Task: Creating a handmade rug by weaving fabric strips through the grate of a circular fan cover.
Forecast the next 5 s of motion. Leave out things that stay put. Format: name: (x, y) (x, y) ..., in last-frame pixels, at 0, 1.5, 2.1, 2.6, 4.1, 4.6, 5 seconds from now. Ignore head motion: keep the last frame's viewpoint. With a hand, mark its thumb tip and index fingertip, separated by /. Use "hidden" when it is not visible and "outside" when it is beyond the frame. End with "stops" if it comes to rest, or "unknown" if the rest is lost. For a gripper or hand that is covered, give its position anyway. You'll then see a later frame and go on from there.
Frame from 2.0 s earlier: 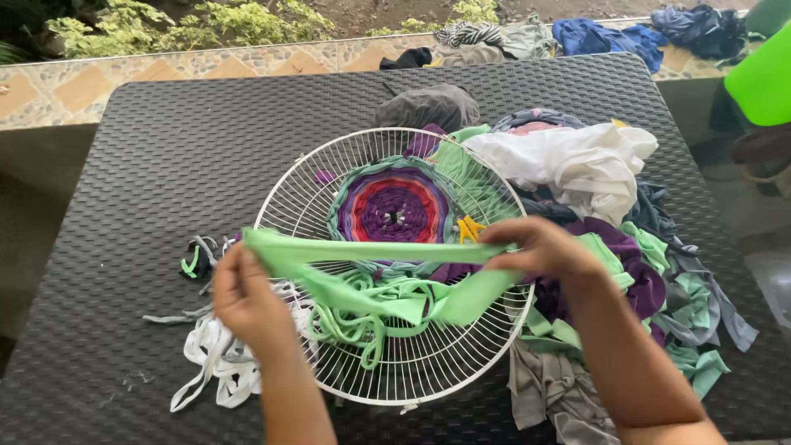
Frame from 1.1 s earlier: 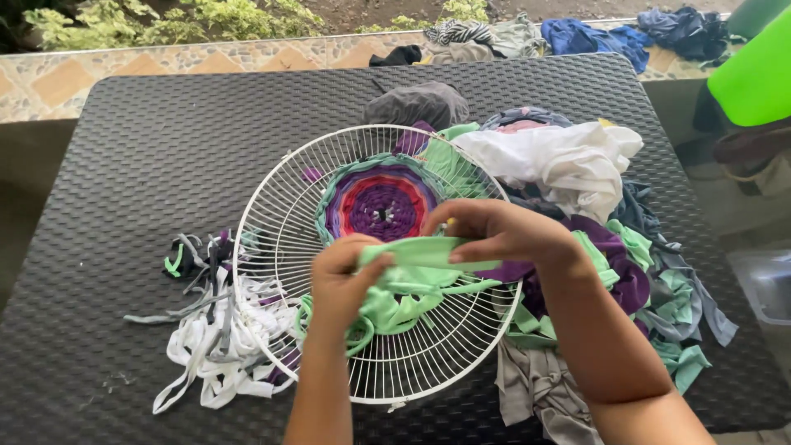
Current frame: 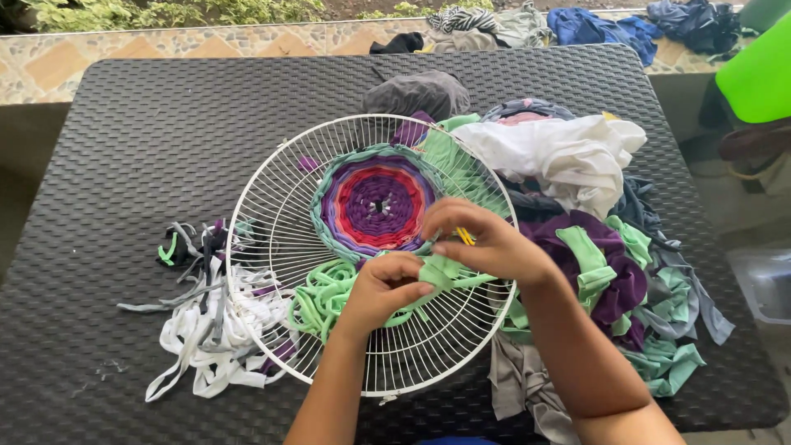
light green fabric strip: (435, 272) (421, 294) (420, 291) (403, 288) (412, 284) (397, 281) (396, 281)
yellow-handled scissors: (461, 230) (461, 230) (461, 230) (443, 226) (450, 223) (454, 265) (450, 263)
left hand: (429, 295)/(429, 286) (409, 269)/(410, 251) (417, 278)/(417, 268) (395, 263)/(399, 253) (419, 274)/(417, 267) (394, 261)/(395, 253) (392, 260)/(392, 251)
right hand: (435, 258)/(423, 244) (420, 270)/(424, 262) (427, 269)/(425, 264) (451, 241)/(456, 225) (451, 274)/(441, 229) (475, 313)/(450, 259) (472, 311)/(449, 256)

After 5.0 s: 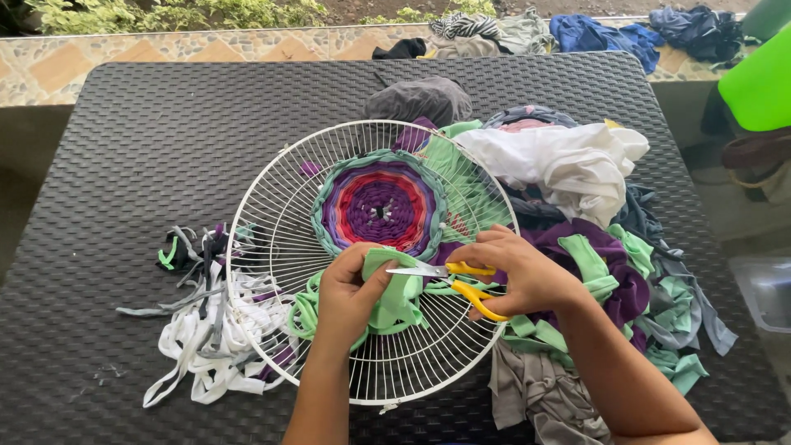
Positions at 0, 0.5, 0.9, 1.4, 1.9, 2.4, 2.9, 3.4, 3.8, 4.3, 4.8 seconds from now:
light green fabric strip: (397, 288) (396, 292) (399, 298) (399, 300) (399, 301) (398, 291) (396, 293) (398, 292) (394, 293) (397, 255) (416, 261)
yellow-handled scissors: (452, 276) (457, 275) (454, 279) (450, 285) (447, 291) (444, 302) (444, 308) (450, 316) (476, 301) (457, 302) (457, 310)
left hand: (392, 266)/(393, 257) (392, 271)/(394, 264) (401, 280)/(403, 272) (400, 285)/(406, 278) (399, 295)/(406, 286) (403, 308)/(405, 304) (406, 320)/(405, 316) (416, 329)/(411, 323) (385, 276)/(389, 271) (379, 228)/(381, 219) (404, 239)/(410, 229)
right hand: (473, 320)/(450, 264) (474, 303)/(462, 269) (476, 303)/(462, 272) (472, 312)/(459, 275) (467, 315)/(454, 281) (460, 328)/(449, 292) (458, 338)/(446, 298) (461, 345)/(451, 307) (502, 318)/(474, 286) (492, 315)/(464, 311) (439, 256)/(439, 240)

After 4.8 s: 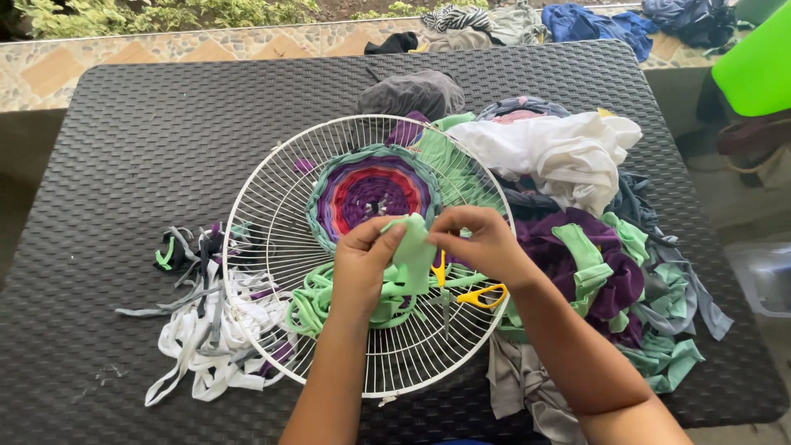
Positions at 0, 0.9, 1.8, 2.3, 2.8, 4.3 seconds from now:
light green fabric strip: (410, 253) (443, 266) (426, 271) (418, 256) (429, 267) (425, 270)
left hand: (398, 232)/(404, 222) (417, 249)/(417, 247) (423, 268)/(423, 253) (425, 262)/(423, 247) (418, 263)/(412, 242) (408, 258)/(417, 256)
right hand: (433, 248)/(433, 233) (486, 238)/(477, 236) (433, 272)/(423, 241) (434, 259)/(426, 240) (460, 247)/(449, 240) (442, 273)/(438, 255)

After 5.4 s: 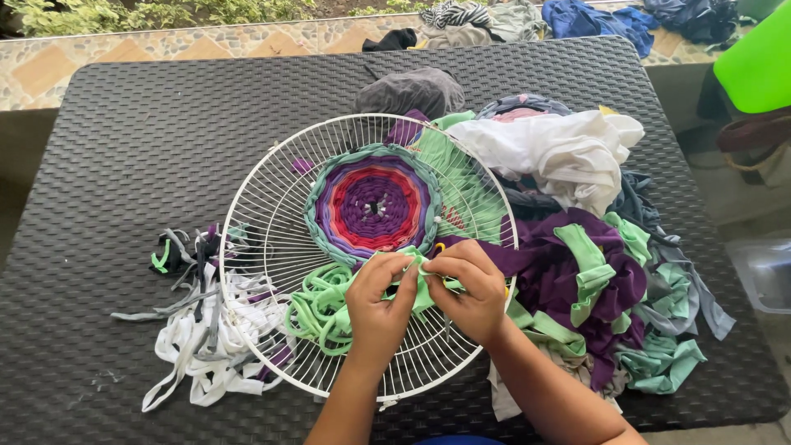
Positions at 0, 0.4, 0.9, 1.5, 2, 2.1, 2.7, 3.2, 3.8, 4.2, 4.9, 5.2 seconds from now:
light green fabric strip: (418, 276) (415, 274) (422, 278) (427, 274) (424, 273) (425, 272) (432, 277) (427, 276) (422, 272) (421, 275) (394, 282) (394, 283)
left hand: (417, 270)/(412, 259) (407, 269)/(409, 258) (420, 277)/(422, 262) (439, 291)/(441, 276) (446, 288)/(440, 275) (444, 289)/(442, 277) (444, 291)/(436, 282) (431, 282)/(426, 272) (431, 280)/(423, 269) (426, 282)/(418, 269) (356, 260)/(354, 251) (358, 267)/(360, 262)
right hand: (428, 274)/(432, 263) (422, 272)/(433, 258) (439, 282)/(441, 258) (451, 277)/(448, 271) (446, 279)/(443, 271) (448, 275)/(445, 273) (450, 273)/(446, 270) (451, 276)/(450, 270) (438, 277)/(445, 269) (441, 282)/(437, 271) (459, 284)/(446, 275) (481, 306)/(470, 298)

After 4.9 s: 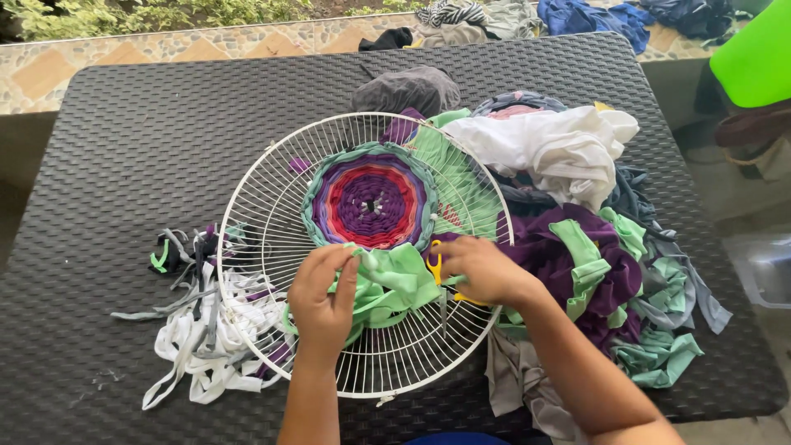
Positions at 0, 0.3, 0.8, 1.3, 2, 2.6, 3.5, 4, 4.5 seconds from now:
light green fabric strip: (391, 279) (391, 281) (390, 281) (389, 284) (413, 274) (412, 276) (405, 276) stops
yellow-handled scissors: (446, 292) (449, 291) (471, 307) (510, 265) (456, 278) (461, 262) (425, 281) (424, 282) (433, 280)
left hand: (353, 258)/(351, 249) (355, 265)/(357, 260) (353, 263)/(354, 258) (356, 268)/(352, 260) (431, 293)/(426, 279) (421, 288)/(420, 282) (394, 271)/(392, 267) (393, 271)/(389, 269) (390, 271)/(386, 270)
right hand: (457, 282)/(443, 273) (479, 303)/(468, 295) (495, 315)/(496, 304) (534, 289)/(518, 272) (441, 284)/(447, 263) (443, 285)/(446, 247) (431, 323)/(424, 274) (427, 320)/(425, 273) (438, 311)/(428, 263)

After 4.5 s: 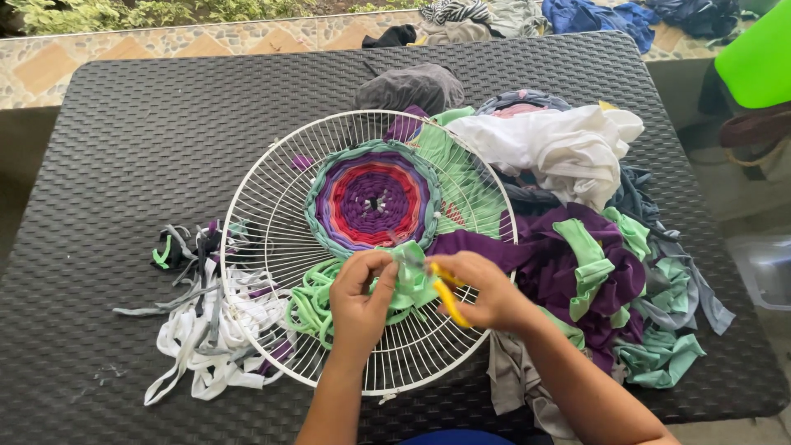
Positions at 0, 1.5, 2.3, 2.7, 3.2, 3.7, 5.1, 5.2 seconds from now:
light green fabric strip: (408, 274) (423, 283) (417, 267) (417, 267) (416, 272) stops
yellow-handled scissors: (436, 277) (448, 225) stops
left hand: (393, 267)/(390, 266) (417, 292)/(420, 286) (427, 285)/(421, 273) (425, 282)/(419, 271) (421, 283)/(416, 280) (421, 286)/(415, 278) (415, 290)/(415, 283) (416, 293)/(416, 284)
right hand: (440, 307)/(431, 259) (448, 277)/(443, 273) (441, 263)/(434, 261) (436, 272)/(430, 265) (435, 279)/(432, 272) (434, 287)/(436, 277) (434, 286)/(431, 276) (432, 286)/(428, 277)

